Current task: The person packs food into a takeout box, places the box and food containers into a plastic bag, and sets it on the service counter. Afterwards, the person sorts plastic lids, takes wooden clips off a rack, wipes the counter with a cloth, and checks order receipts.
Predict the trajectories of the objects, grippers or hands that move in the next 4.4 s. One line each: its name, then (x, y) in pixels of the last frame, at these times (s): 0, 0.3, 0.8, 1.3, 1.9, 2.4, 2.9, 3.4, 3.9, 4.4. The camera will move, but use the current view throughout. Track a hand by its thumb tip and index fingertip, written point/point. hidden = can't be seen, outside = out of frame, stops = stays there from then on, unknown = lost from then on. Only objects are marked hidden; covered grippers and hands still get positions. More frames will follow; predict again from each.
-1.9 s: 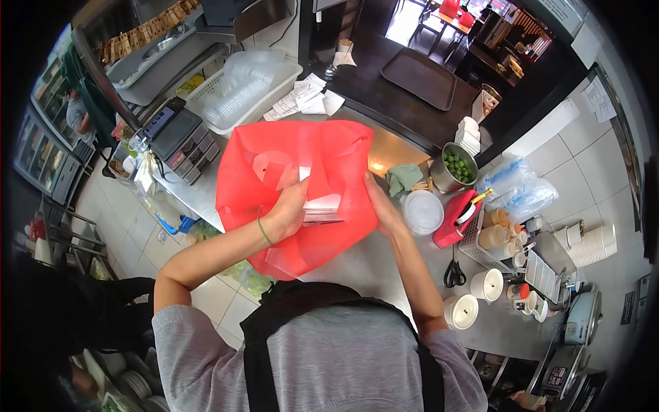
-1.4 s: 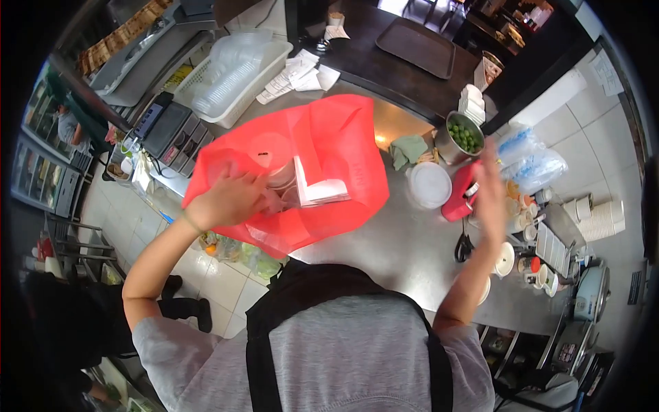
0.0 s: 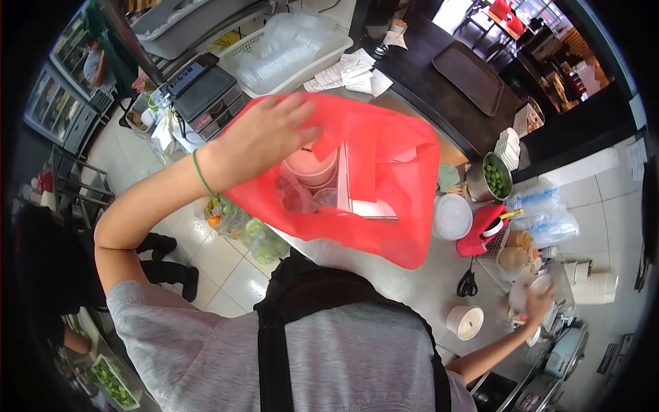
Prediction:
red plastic bag: (335, 177) (312, 172) (323, 149) (357, 159) (395, 196) (377, 193) (391, 175) (361, 169) (410, 188) (443, 169)
white lidded paper cup: (527, 294) (400, 169) (303, 140) (313, 146) (321, 159) (342, 173) (337, 157) (328, 167) stops
white lidded paper cup: (465, 322) (465, 322) (465, 322) (465, 322) (465, 322) (466, 322) (466, 322) (466, 321) (441, 265) (360, 112)
white takeout box with receipt: (366, 194) (366, 194) (366, 194) (366, 194) (400, 169) (409, 178) (398, 151) (381, 161) stops
left hand: (283, 148)/(314, 121) (268, 105)/(322, 64) (255, 93)/(325, 54) (291, 137)/(308, 125) (240, 109)/(253, 94) outside (342, 8)/outside (285, 48)/(288, 31) (318, 158)/(399, 85) (376, 147)/(454, 29)
right hand: (526, 285)/(552, 276) (408, 217)/(425, 103) (297, 162)/(294, 105) (385, 139)/(407, 102) (512, 95)/(514, 94) (552, 1)/outside outside (468, 313)/(489, 294) (457, 314)/(487, 218) (355, 153)/(356, 86)

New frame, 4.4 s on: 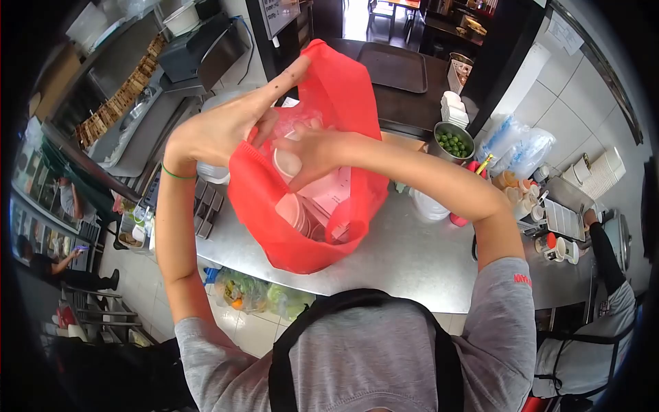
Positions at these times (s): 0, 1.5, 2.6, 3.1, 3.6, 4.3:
red plastic bag: (309, 175) (329, 202) (391, 64) (387, 66) stops
left hand: (276, 185)/(304, 62) (259, 248)/(269, 248) (336, 71)/(349, 74) unknown
right hand: (301, 191)/(280, 140) (277, 113)/(273, 91) outside unknown

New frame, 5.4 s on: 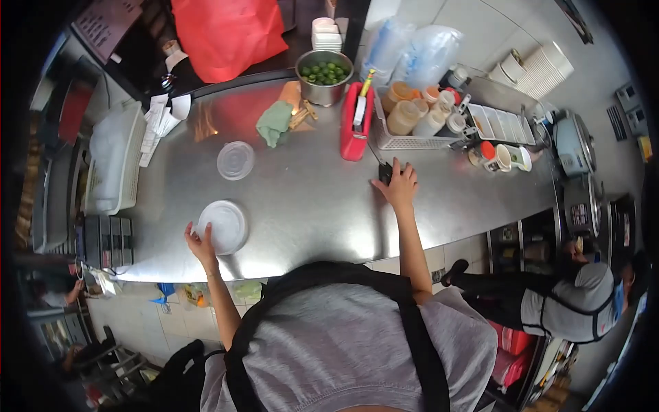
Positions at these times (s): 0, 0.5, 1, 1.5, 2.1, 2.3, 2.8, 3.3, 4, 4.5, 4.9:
large translucent white plastic lid: (221, 228) (227, 216) (219, 216) (212, 211) (214, 213) (214, 214) (221, 212) stops
small clear plastic lid: (236, 161) (236, 161) (236, 161) (236, 161) (236, 161) (236, 161) (236, 161) (238, 157) (197, 161) (109, 183) (73, 161)
black-handled scissors: (385, 170) (357, 175) (296, 32) (300, 37) hidden hidden hidden hidden hidden hidden hidden
left hand: (208, 224)/(192, 221) (205, 209)/(188, 204) (197, 216)/(194, 209) (184, 215)/(170, 213) (89, 164)/(92, 154) (103, 174)/(105, 159) (105, 186)/(108, 170) (97, 186)/(100, 166) (170, 207)/(169, 191) (94, 191)/(95, 184) (70, 169)/(72, 163)
right hand: (381, 180)/(394, 165) (372, 162)/(354, 161) (292, 17)/(287, 26) (294, 32)/(298, 28) (214, 195)/(212, 188) (211, 205)/(209, 198) (217, 172)/(218, 167) (230, 171)/(239, 141) (193, 179)/(194, 170) (142, 195)/(141, 194) (156, 250)/(154, 247)

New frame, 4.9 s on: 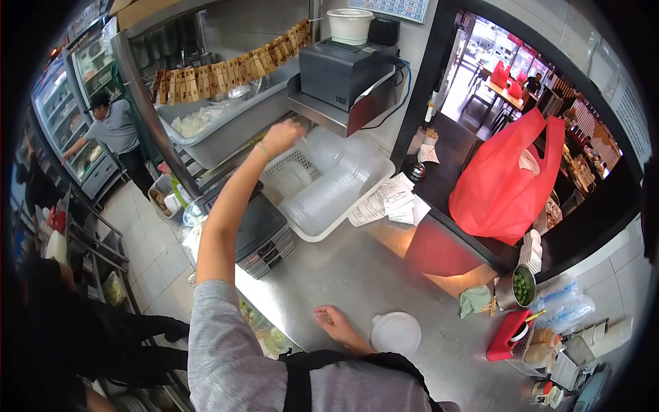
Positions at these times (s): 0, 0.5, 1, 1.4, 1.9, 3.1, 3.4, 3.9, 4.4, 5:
large translucent white plastic lid: (395, 335) (395, 335) (395, 335) (395, 335) (395, 335) (451, 348) stops
green cloth: (475, 301) (475, 301) (475, 301) (466, 305) (448, 405) (496, 387) stops
wooden clothespin: hidden hidden (494, 308) (494, 308) (494, 308) (494, 309) (462, 317) (371, 328) (310, 330) (311, 42)
left hand: (295, 133)/(302, 132) (303, 174)/(304, 172) (324, 216)/(343, 193) (355, 323)/(385, 304) (386, 361)/(410, 340) (443, 371)/(461, 350) (409, 377)/(418, 361) (357, 360)/(363, 342) (309, 353)/(325, 347) (273, 39)/(277, 33)
right hand: (318, 315)/(317, 308) (319, 316)/(318, 309) (425, 300)/(420, 296) (460, 310)/(459, 301) (455, 406)/(456, 395) (501, 335)/(498, 337) (492, 307)/(493, 312) (375, 357)/(371, 352) (324, 355)/(313, 353) (303, 39)/(302, 48)

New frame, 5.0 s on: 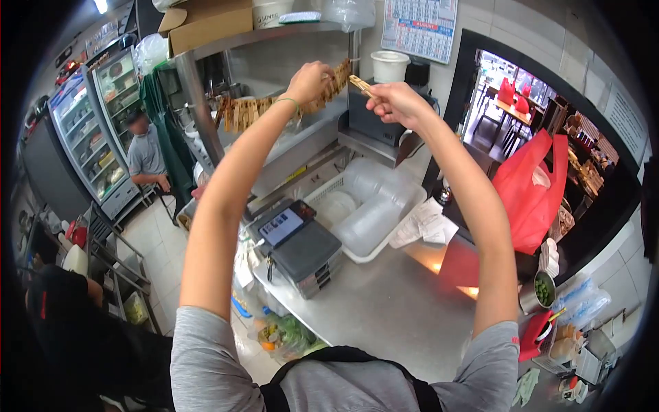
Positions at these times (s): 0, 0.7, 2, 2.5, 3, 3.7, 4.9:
large translucent white plastic lid: (483, 347) (483, 347) (483, 347) (483, 347) (476, 354) (440, 329) (351, 164)
wooden clothespin: (361, 84) (340, 77) hidden hidden hidden hidden hidden
wooden clothespin: hidden hidden (507, 303) (425, 294) (428, 303) (428, 303) hidden
wooden clothespin: hidden hidden (505, 305) (421, 296) (420, 303) stops
left hand: (333, 81)/(335, 75) (331, 80)/(335, 70) (417, 309)/(415, 305) (429, 302)/(431, 285) (417, 337)/(420, 332) (433, 322)/(433, 318) (347, 159)/(343, 153)
right hand: (369, 86)/(367, 93) (345, 74)/(345, 75) (508, 302)/(518, 307) (428, 303)/(435, 294) (475, 349)/(500, 346) (447, 334)/(465, 317) (346, 185)/(349, 177)

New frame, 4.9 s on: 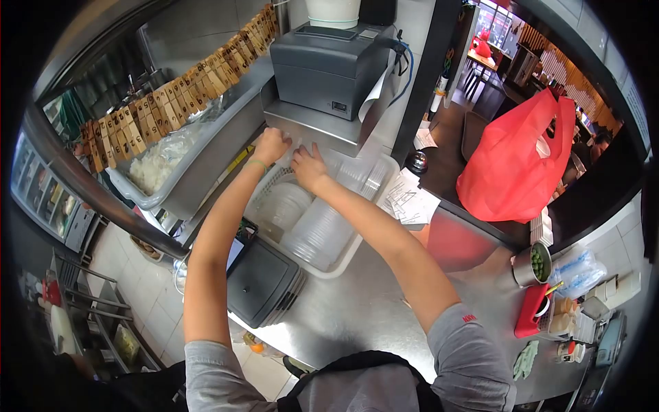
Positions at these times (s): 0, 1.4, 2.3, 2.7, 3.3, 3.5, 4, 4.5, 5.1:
wooden clothespin: hidden (423, 286) (271, 209) (262, 106) (246, 62) (248, 62) (247, 58) (244, 62) hidden
left hand: (288, 139)/(282, 131) (403, 309)/(399, 293) (262, 191)/(252, 189) (250, 32)/(242, 10) (245, 40)/(237, 19) (249, 37)/(236, 18) (243, 41)/(235, 20) (249, 36)/(239, 26) outside
right hand: (293, 172)/(296, 160) (428, 294)/(429, 289) (298, 224)/(295, 221) (280, 110)/(276, 121) (255, 62)/(246, 73) (253, 64)/(246, 71) (254, 61)/(246, 68) (245, 53)/(237, 61) (410, 282)/(415, 279)

